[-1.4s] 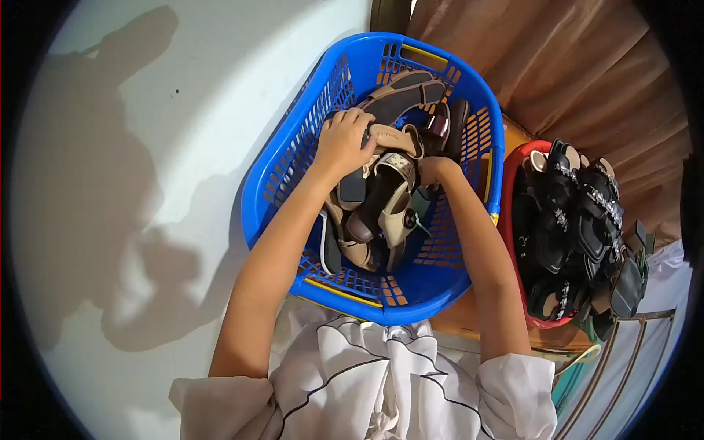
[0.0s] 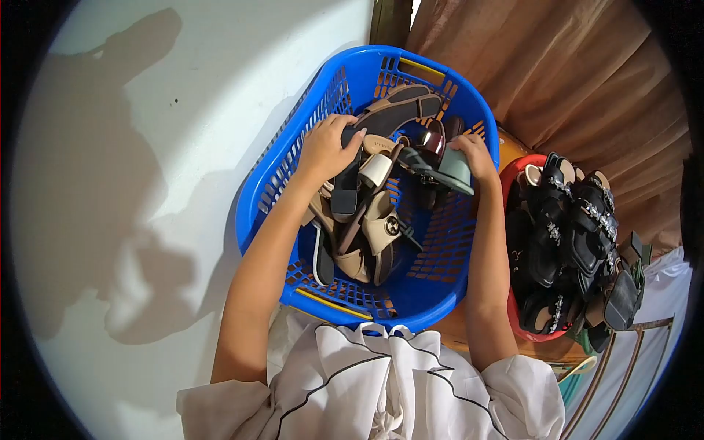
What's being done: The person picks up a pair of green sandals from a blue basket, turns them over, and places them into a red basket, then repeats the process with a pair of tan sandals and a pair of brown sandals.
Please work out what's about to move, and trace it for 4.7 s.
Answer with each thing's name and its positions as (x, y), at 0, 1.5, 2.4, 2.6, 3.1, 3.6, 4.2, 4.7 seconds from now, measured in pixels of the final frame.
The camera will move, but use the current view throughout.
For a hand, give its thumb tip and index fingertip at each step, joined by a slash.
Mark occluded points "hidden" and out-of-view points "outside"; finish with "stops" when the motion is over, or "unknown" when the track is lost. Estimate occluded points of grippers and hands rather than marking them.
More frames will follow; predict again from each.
mint green strappy heeled sandal: (442, 172) (334, 128) (325, 123) (326, 123) (324, 122) (318, 120) (348, 134) (386, 127)
mint green strappy heeled sandal: (408, 231) (415, 230) (433, 179) (439, 171) (427, 160) (352, 206) (361, 201) (362, 207)
cream block-heel sandal with black sole: (347, 176) (348, 148) stops
left hand: (360, 133)/(353, 120) (334, 114)/(341, 116) (320, 107)/(328, 109) (321, 107)/(331, 110) (318, 105)/(330, 107) (307, 98)/(318, 103) (340, 112)/(350, 117) (380, 135)/(375, 118)
right hand: (455, 141)/(448, 149) (409, 232)/(415, 218) (467, 124)/(473, 136) (482, 120)/(483, 133) (490, 122)/(483, 136) (402, 130)/(399, 158) (389, 134)/(382, 148) (401, 127)/(389, 135)

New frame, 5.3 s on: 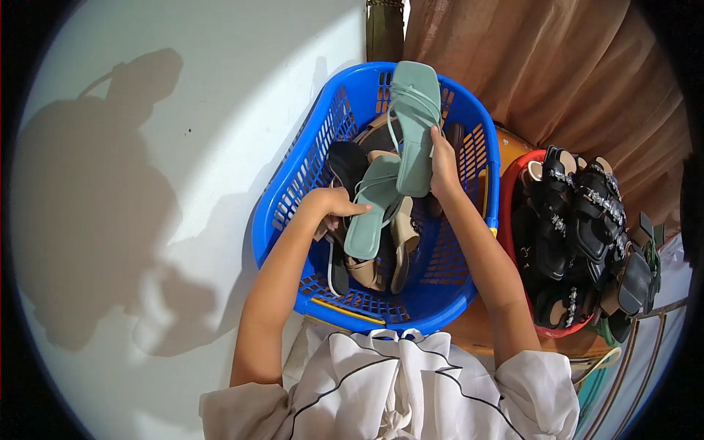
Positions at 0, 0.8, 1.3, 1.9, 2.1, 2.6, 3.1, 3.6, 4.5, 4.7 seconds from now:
mint green strappy heeled sandal: (416, 128) (436, 148) (437, 149) (436, 149) (436, 147) (437, 141) (436, 141) (423, 133) (421, 126) (421, 127)
mint green strappy heeled sandal: (373, 205) (376, 204) (384, 207) (383, 208) (382, 206) (377, 187) (347, 148) (341, 136) (348, 127) (348, 128)
left hand: (372, 210)/(335, 218) (370, 199)/(345, 215) (378, 200)/(357, 217) (378, 191)/(364, 199) (378, 188)/(363, 193) (365, 169)/(365, 180) (329, 139)/(345, 146) (334, 130)/(342, 137) (349, 134)/(350, 128) (349, 135)/(350, 128)
right hand: (435, 127)/(419, 131) (443, 149)/(431, 146) (443, 150)/(432, 146) (443, 150)/(431, 147) (444, 149)/(432, 147) (447, 145)/(430, 137) (444, 144)/(429, 138) (433, 137)/(417, 130) stops

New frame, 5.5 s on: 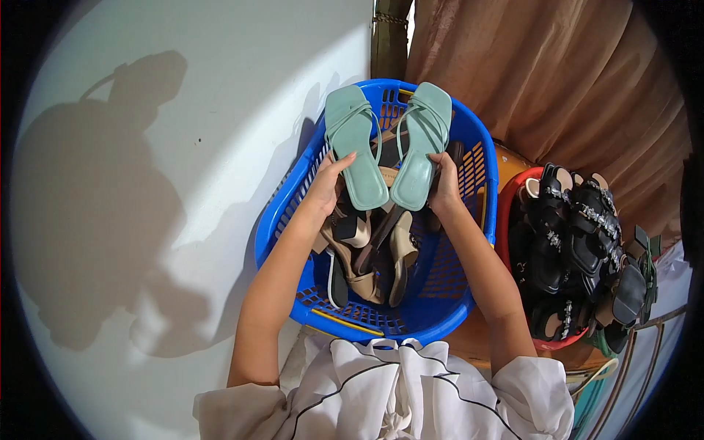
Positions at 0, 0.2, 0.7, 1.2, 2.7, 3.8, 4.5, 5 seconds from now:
mint green strappy heeled sandal: (422, 146) (421, 147) (420, 147) (413, 147) (414, 147) (454, 163) (471, 164) (477, 166)
mint green strappy heeled sandal: (355, 147) (356, 147) (357, 148) (363, 148) (351, 148) (337, 157) (299, 161) (303, 162)
left hand: (354, 153)/(355, 145) (356, 154)/(355, 145) (356, 154)/(356, 143) (363, 156)/(357, 141) (352, 149)/(343, 136) (329, 141)/(365, 135) (313, 159)/(339, 156) (324, 162)/(338, 164)
right hand: (432, 154)/(418, 152) (431, 154)/(418, 152) (430, 156)/(416, 153) (424, 156)/(413, 155) (430, 156)/(421, 156) (440, 152)/(433, 175) (459, 165)/(458, 192) (462, 174)/(460, 195)

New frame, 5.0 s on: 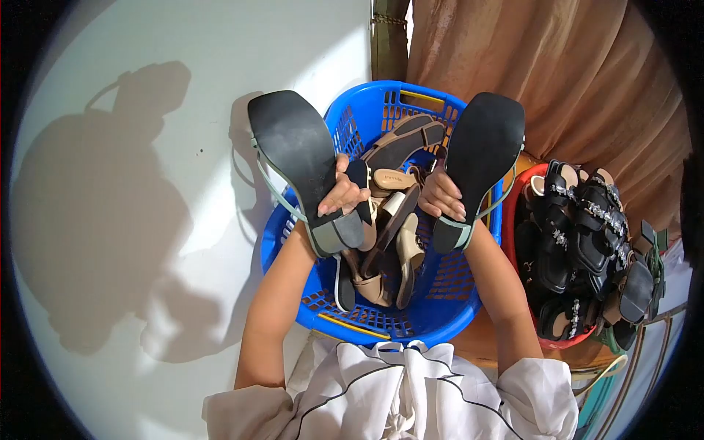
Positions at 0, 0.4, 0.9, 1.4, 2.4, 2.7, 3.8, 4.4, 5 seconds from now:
mint green strappy heeled sandal: (479, 167) (463, 173) (447, 176) (443, 168) (392, 149) (382, 160) (392, 178) (383, 188) (382, 186)
mint green strappy heeled sandal: (304, 169) (333, 177) (337, 177) (346, 157) (324, 141) (335, 146) (357, 142) (366, 141) (359, 142)
left hand: (324, 169)/(338, 171) (353, 174)/(361, 183) (360, 183)/(355, 196) (329, 147)/(355, 150) (314, 143)/(327, 133) (314, 140)/(338, 133) (340, 150)/(366, 144) (392, 184)/(370, 154) (386, 181)/(365, 155)
right hand: (464, 176)/(462, 197) (444, 178)/(448, 185) (435, 186)/(436, 198) (439, 150)/(423, 147) (408, 190)/(392, 146) (405, 191)/(380, 165) (405, 167)/(399, 169) (400, 173)/(393, 176) (401, 172)/(394, 175)

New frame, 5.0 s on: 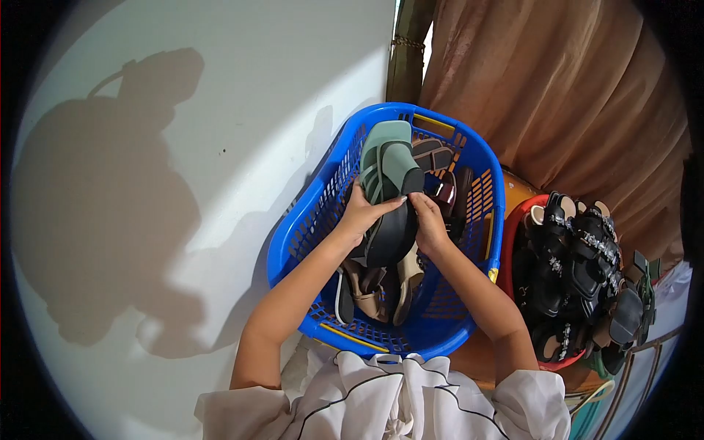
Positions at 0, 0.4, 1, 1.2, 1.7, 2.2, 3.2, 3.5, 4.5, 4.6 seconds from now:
mint green strappy heeled sandal: (394, 206) (388, 208) (384, 209) (388, 213) (484, 285) (639, 304) (637, 272) (633, 272) (628, 280) (628, 280)
mint green strappy heeled sandal: (376, 161) (371, 162) (356, 162) (361, 161) (472, 198) (630, 250) (641, 256) (640, 254) (615, 269) (615, 269)
left hand: (399, 201)/(380, 174) (394, 195)/(381, 178) (379, 183)/(383, 185) (382, 181)/(391, 185) (440, 289)/(461, 247) (551, 334)/(580, 294) (626, 306)/(644, 257) (612, 288)/(634, 258) (593, 308)/(622, 257) (575, 296)/(599, 243)
right hand: (413, 193)/(406, 196) (408, 192)/(399, 195) (394, 213)/(398, 201) (396, 220)/(394, 208) (510, 310)/(493, 292) (665, 303)/(652, 297) (653, 270)/(640, 266) (655, 277)/(645, 271) (615, 355)/(646, 349) (591, 336)/(628, 332)

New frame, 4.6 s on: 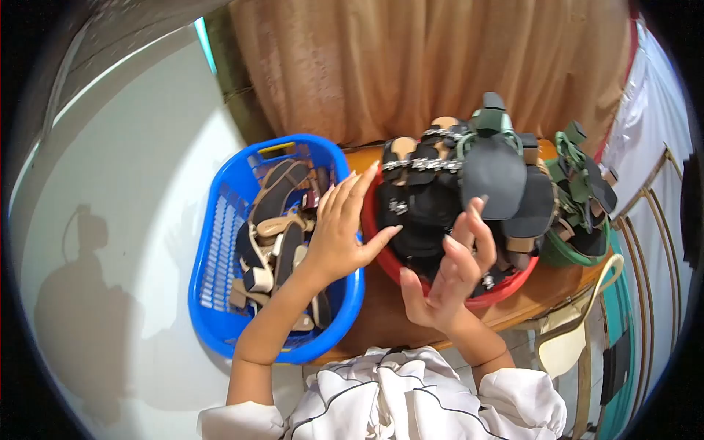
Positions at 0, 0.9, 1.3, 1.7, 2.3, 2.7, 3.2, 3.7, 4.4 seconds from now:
cream block-heel sandal with black sole: (254, 260) (254, 260) (249, 258) (252, 255) (234, 253) (215, 247) (219, 247) (221, 246) (264, 277)
brown flat sandal with cream buckle strap: (289, 253) (289, 253) (279, 274) (286, 273) (292, 276) stops
pair of tan studded sandals: hidden hidden hidden (221, 253) (221, 253) (221, 253) (233, 258) (197, 259) (158, 255)
left hand: (393, 230)/(371, 167) (237, 243)/(220, 224) (244, 251)/(226, 240) (273, 279)/(249, 243) (220, 251)/(215, 241) (187, 233)/(198, 238) (189, 231)/(199, 238) (193, 231)/(202, 238) (262, 270)/(234, 216)
right hand: (409, 265)/(450, 238) (287, 230)/(273, 225) (282, 248)/(273, 244) (284, 235)/(289, 229) (299, 239)/(312, 237) (268, 255)/(275, 251) (259, 269)/(263, 273) (263, 233)/(267, 240) (218, 176)/(225, 166)

